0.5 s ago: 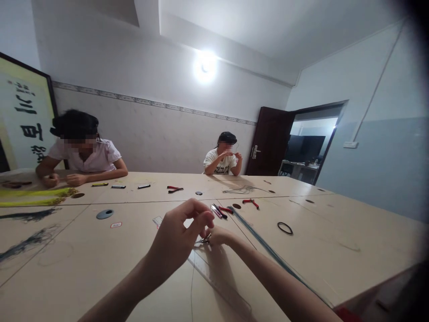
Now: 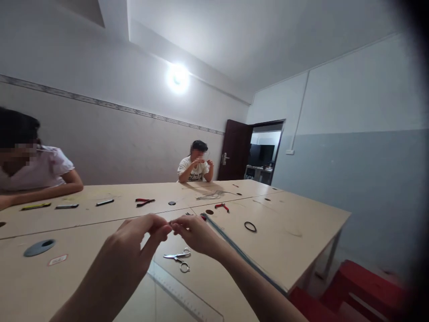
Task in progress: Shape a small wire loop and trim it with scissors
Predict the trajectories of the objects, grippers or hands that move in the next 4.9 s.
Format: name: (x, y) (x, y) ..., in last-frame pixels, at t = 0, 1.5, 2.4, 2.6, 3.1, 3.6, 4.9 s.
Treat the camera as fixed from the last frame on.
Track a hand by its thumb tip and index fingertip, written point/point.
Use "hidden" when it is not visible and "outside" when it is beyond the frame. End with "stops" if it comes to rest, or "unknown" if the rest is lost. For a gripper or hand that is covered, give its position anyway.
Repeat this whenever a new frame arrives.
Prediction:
thin wire with looped end: (155, 279) (189, 311) (189, 305) (190, 306) (190, 305) (189, 305) (199, 291)
left hand: (170, 226)/(166, 235) (195, 262)/(198, 278) (191, 257)/(196, 273) (195, 259)/(198, 277) (197, 259)/(200, 275) (197, 261)/(199, 278) (202, 245)/(209, 249)
right hand: (167, 232)/(166, 229) (203, 256)/(203, 272) (204, 254)/(200, 257) (202, 257)/(203, 269) (207, 257)/(204, 256) (205, 261)/(203, 263) (208, 229)/(209, 237)

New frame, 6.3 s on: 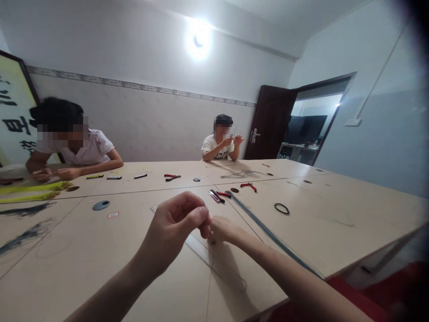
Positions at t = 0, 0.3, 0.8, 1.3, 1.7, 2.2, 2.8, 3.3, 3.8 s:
small metal scissors: hidden (220, 218) (228, 231) (243, 256) (244, 258) (246, 258) (246, 261) stops
thin wire with looped end: (208, 258) (208, 256) (213, 270) (215, 273) (216, 274) (218, 273) (221, 269) (224, 270) (224, 271)
left hand: (207, 209)/(206, 217) (206, 210)/(207, 218) (215, 227)/(218, 229) (216, 231)/(220, 232) (218, 230)/(221, 232) (217, 229)/(222, 232) (217, 230)/(221, 235) (216, 232)/(223, 236) (220, 232)/(225, 239)

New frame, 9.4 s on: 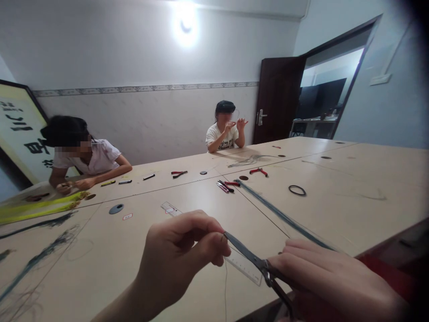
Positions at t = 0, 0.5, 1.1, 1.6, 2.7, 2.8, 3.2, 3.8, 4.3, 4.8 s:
small metal scissors: hidden (300, 239) (225, 229) (224, 224) hidden hidden (231, 230) stops
thin wire with looped end: (226, 273) (228, 272) (225, 249) (220, 239) (235, 274) (235, 274) (232, 281) (231, 272) (230, 273) (230, 269)
left hand: (224, 234)/(227, 242) (226, 228)/(226, 243) (218, 208)/(215, 229) (213, 192)/(208, 205) (237, 221)/(236, 246) (237, 220)/(237, 249) (250, 241)/(239, 261) (233, 225)/(233, 242) (234, 226)/(236, 241) (225, 218)/(226, 232)

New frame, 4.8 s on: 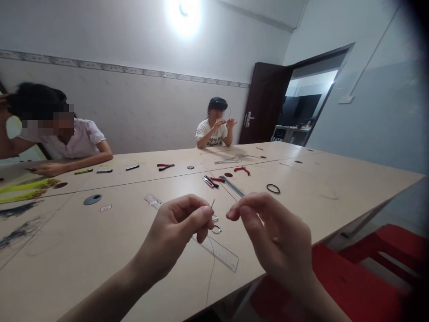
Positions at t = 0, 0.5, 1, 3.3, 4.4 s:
small metal scissors: (214, 223) (214, 223) (214, 223) (214, 223) (181, 187)
thin wire with looped end: (214, 256) (213, 252) (216, 252) (102, 277) (156, 215)
left hand: (212, 209)/(212, 222) (210, 201)/(208, 214) (213, 203)/(212, 215) (141, 175)/(140, 189) (167, 180)/(165, 182)
right hand: (241, 209)/(235, 216) (231, 215)/(230, 226) (225, 208)/(221, 204) (207, 206)/(211, 204) (196, 193)/(197, 190)

